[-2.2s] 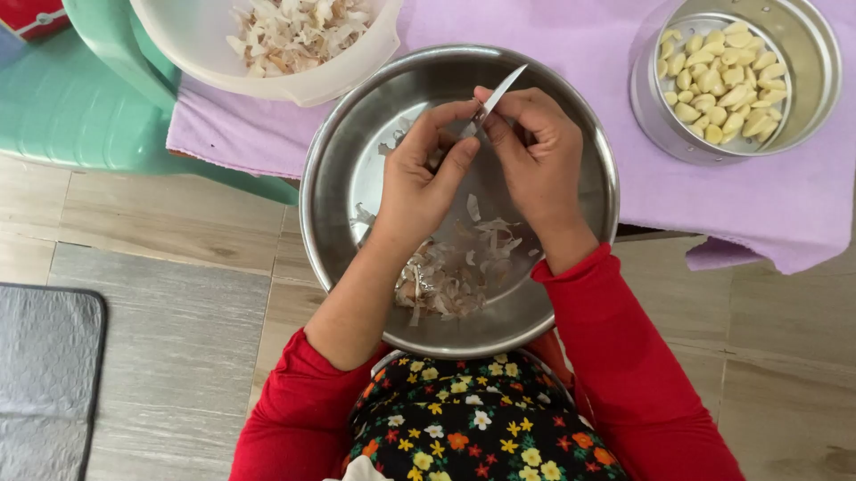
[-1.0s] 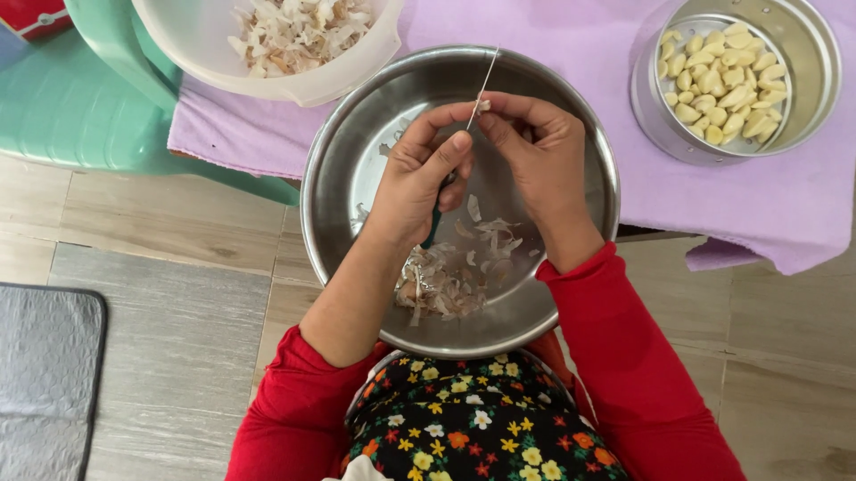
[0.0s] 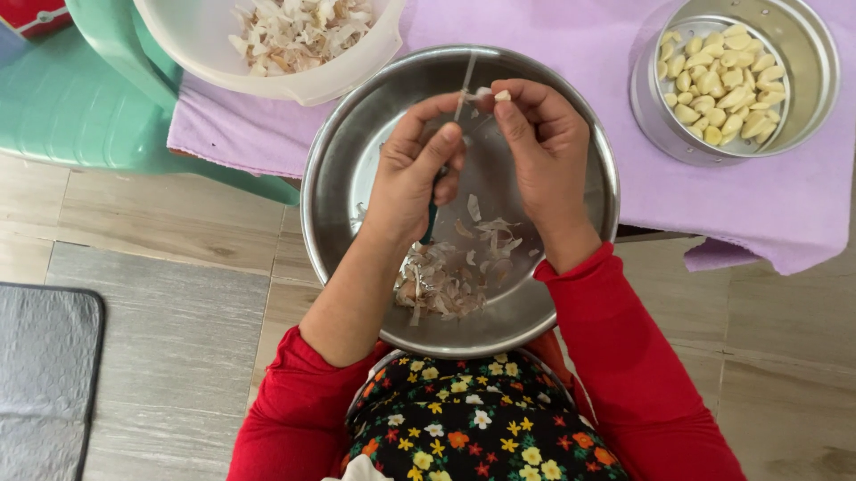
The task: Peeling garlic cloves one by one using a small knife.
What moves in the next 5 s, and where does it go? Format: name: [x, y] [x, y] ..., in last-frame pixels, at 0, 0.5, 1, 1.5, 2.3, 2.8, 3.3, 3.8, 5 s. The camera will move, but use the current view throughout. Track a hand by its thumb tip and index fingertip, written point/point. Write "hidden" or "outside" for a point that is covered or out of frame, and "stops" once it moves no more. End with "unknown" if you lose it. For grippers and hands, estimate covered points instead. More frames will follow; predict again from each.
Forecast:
small knife with dark green handle: [449, 142] [474, 135] [474, 133] [459, 147] [474, 135] [470, 134] [469, 134] [474, 136] [465, 144]
small garlic clove: [502, 98] [487, 109] stops
left hand: [454, 129]/[461, 103] [476, 143]/[475, 107] [472, 141]/[472, 109] [460, 132]/[469, 105] [476, 143]/[479, 109] [470, 139]/[470, 108] [471, 140]/[474, 108] [474, 143]/[479, 112] [467, 139]/[474, 111]
right hand: [498, 104]/[494, 90] [480, 113]/[480, 97] [487, 113]/[483, 108] [479, 111]/[477, 97] [487, 107]/[481, 109] [484, 112]/[477, 110] [483, 115]/[487, 102] stops

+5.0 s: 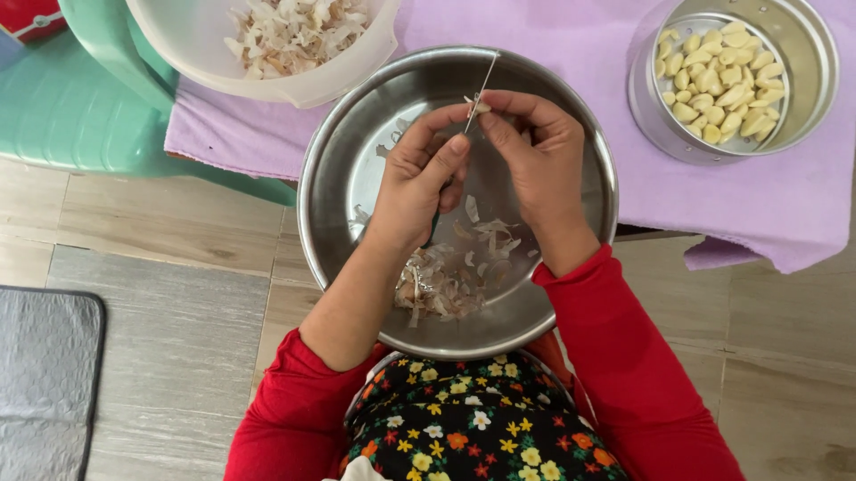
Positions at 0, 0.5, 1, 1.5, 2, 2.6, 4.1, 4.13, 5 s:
small knife with dark green handle: [461, 144] [463, 144] [446, 139] [442, 139] [439, 134] [461, 128] [443, 143] [443, 143] [444, 130]
small garlic clove: [481, 107] [485, 105] [551, 69] hidden hidden hidden hidden hidden hidden
slender garlic clove: hidden hidden hidden hidden [490, 85] [473, 100] [463, 102] [462, 103] [472, 97]
left hand: [463, 140]/[470, 112] [464, 141]/[474, 112] [447, 124]/[451, 97] [447, 117]/[450, 94] [443, 125]/[448, 95] [459, 134]/[460, 95] [444, 127]/[451, 103] stops
right hand: [480, 115]/[485, 98] [489, 114]/[480, 91] [561, 74]/[555, 53] [705, 95]/[703, 42] [484, 90]/[479, 63] [465, 106]/[472, 87] [461, 105]/[461, 85] [461, 104]/[463, 83] [470, 105]/[467, 81]

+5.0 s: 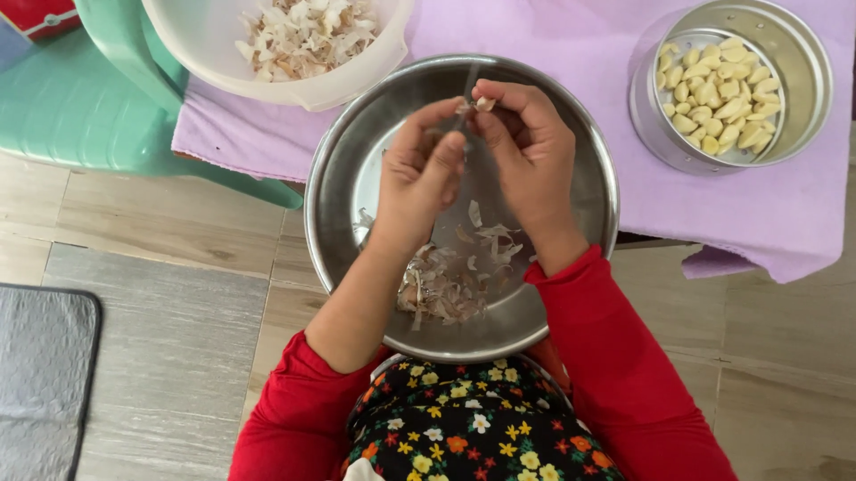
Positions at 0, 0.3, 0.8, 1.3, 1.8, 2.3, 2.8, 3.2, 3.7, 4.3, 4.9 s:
small knife with dark green handle: [455, 136] [474, 141] [470, 140] [466, 139] [456, 148] [431, 148] [468, 139] [467, 137] [463, 138] [454, 147] [444, 143]
left hand: [459, 138]/[460, 109] [476, 149]/[474, 108] [474, 150]/[475, 113] [471, 149]/[470, 115] [458, 139]/[465, 111] [433, 123]/[436, 93] [472, 147]/[472, 107] [472, 148]/[474, 109] [466, 145]/[471, 111] [455, 139]/[462, 108] [450, 132]/[448, 94]
right hand: [481, 113]/[480, 89] [482, 116]/[476, 88] [482, 121]/[473, 93] [481, 121]/[473, 95] [474, 118]/[473, 97] [484, 114]/[485, 81] [481, 117]/[474, 83] [484, 117]/[475, 85] [480, 116]/[472, 87] [478, 119]/[476, 89] [500, 106]/[494, 83]

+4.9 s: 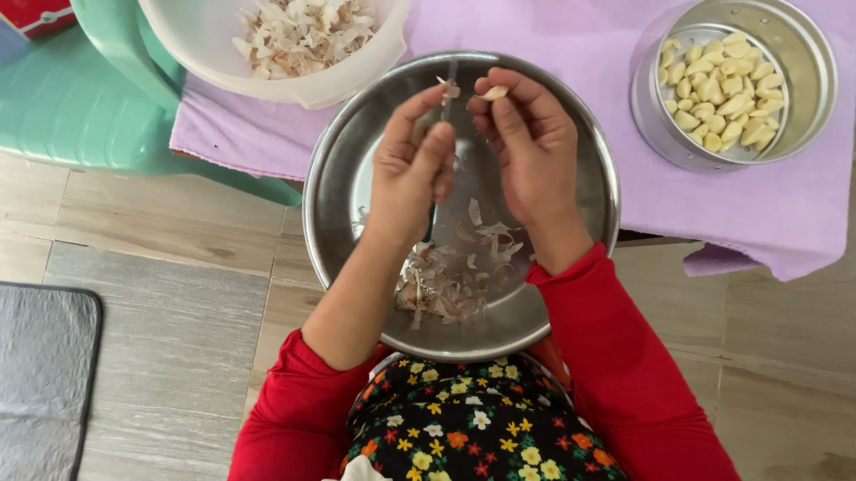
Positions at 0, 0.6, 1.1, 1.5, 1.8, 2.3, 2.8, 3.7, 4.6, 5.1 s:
small knife with dark green handle: [441, 140] [461, 134] [457, 132] [453, 143] [456, 141] [446, 140] [418, 136] [464, 137] [462, 138] [457, 139]
slender garlic clove: [494, 94] [474, 110] [474, 110] [473, 105] [475, 104] [481, 108] [491, 104] stops
left hand: [447, 129]/[446, 91] [469, 143]/[469, 104] [463, 142]/[464, 108] [456, 137]/[465, 106] [457, 136]/[467, 106] [447, 133]/[456, 101] [417, 118]/[417, 84] [470, 147]/[472, 102] [462, 142]/[470, 103] [457, 139]/[457, 91]
right hand: [498, 103]/[491, 79] [476, 114]/[473, 79] [473, 113]/[468, 82] [478, 110]/[468, 90] [475, 116]/[471, 92] [495, 112]/[480, 90] [505, 110]/[495, 89] [481, 116]/[482, 94] [486, 114]/[487, 97] [490, 110]/[492, 90]

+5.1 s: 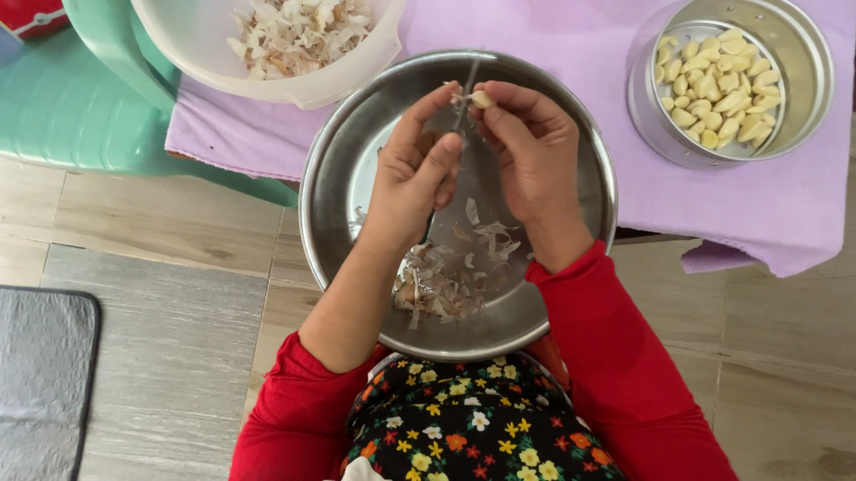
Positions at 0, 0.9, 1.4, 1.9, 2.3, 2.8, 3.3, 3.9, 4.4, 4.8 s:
small knife with dark green handle: [453, 138] [448, 141] [449, 143] [424, 131] [435, 138] [439, 130] [422, 122] [440, 123] [468, 145] [468, 143]
slender garlic clove: [481, 100] [469, 106] [467, 103] [492, 92] [552, 61] hidden hidden hidden hidden hidden
left hand: [454, 138]/[453, 89] [447, 138]/[454, 101] [449, 138]/[456, 106] [425, 121]/[428, 82] [436, 123]/[444, 103] [444, 121]/[450, 85] [426, 110]/[431, 88] [439, 130]/[439, 89] [473, 155]/[475, 106] [473, 152]/[481, 109]
right hand: [487, 109]/[488, 88] [471, 120]/[475, 97] [466, 119]/[465, 93] [498, 100]/[494, 70] [559, 71]/[561, 30] [718, 65]/[731, 49] [438, 253]/[421, 256] [485, 102]/[480, 100] [491, 99]/[479, 83] [490, 103]/[481, 83]

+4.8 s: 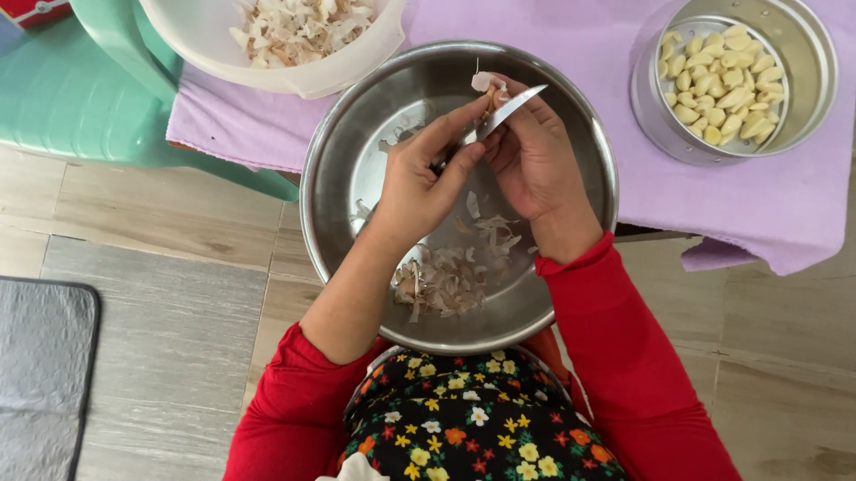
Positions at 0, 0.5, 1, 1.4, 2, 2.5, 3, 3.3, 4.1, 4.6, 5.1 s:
small knife with dark green handle: [472, 136] [471, 135] [470, 136] [469, 136] [442, 112] [431, 107] [476, 141] [474, 136] [462, 130] [441, 106] [418, 91]
plump garlic clove: [496, 99] [493, 99] [492, 100] [491, 101] [476, 118] [485, 111] [499, 99] [497, 99] [486, 105] [472, 114] [468, 121]
left hand: [476, 146]/[485, 102] [476, 145]/[480, 108] [475, 145]/[480, 110] [474, 144]/[481, 115] [447, 120]/[449, 93] [441, 118]/[441, 87] [485, 151]/[483, 103] [481, 146]/[481, 102] [469, 138]/[475, 99] [443, 117]/[444, 79] [424, 106]/[415, 66]
right hand: [494, 97]/[486, 77] [493, 96]/[484, 80] [493, 94]/[481, 84] [492, 97]/[480, 87] [482, 111]/[471, 98] [497, 100]/[483, 92] [509, 97]/[493, 75] [501, 98]/[490, 77] [498, 103]/[490, 85] [484, 109]/[469, 84] [480, 116]/[472, 104]

